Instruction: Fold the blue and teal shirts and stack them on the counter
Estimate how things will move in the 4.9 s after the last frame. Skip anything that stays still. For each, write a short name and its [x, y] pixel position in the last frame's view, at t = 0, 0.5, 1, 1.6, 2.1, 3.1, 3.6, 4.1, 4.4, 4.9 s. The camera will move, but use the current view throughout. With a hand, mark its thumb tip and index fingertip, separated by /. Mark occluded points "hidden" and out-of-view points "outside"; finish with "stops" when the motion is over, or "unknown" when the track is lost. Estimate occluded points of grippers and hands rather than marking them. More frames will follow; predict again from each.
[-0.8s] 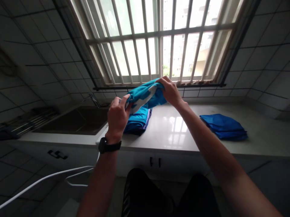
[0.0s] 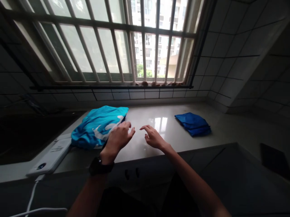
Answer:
blue shirt with yellow logo: [193, 124] [193, 122] [189, 126] [155, 139] [147, 148] [149, 149] [152, 147] [148, 150] stops
left hand: [130, 130]/[128, 131] [139, 140]/[137, 144] [138, 141]/[138, 143] [137, 142]/[138, 142] [136, 142]/[138, 142] [137, 142]/[139, 141] [144, 142]/[140, 131] [131, 138]/[133, 132] [132, 138]/[127, 129] [138, 141]/[139, 137]
right hand: [147, 135]/[140, 130] [186, 125]/[187, 125] [187, 112]/[186, 114] [171, 93]/[168, 96] unknown

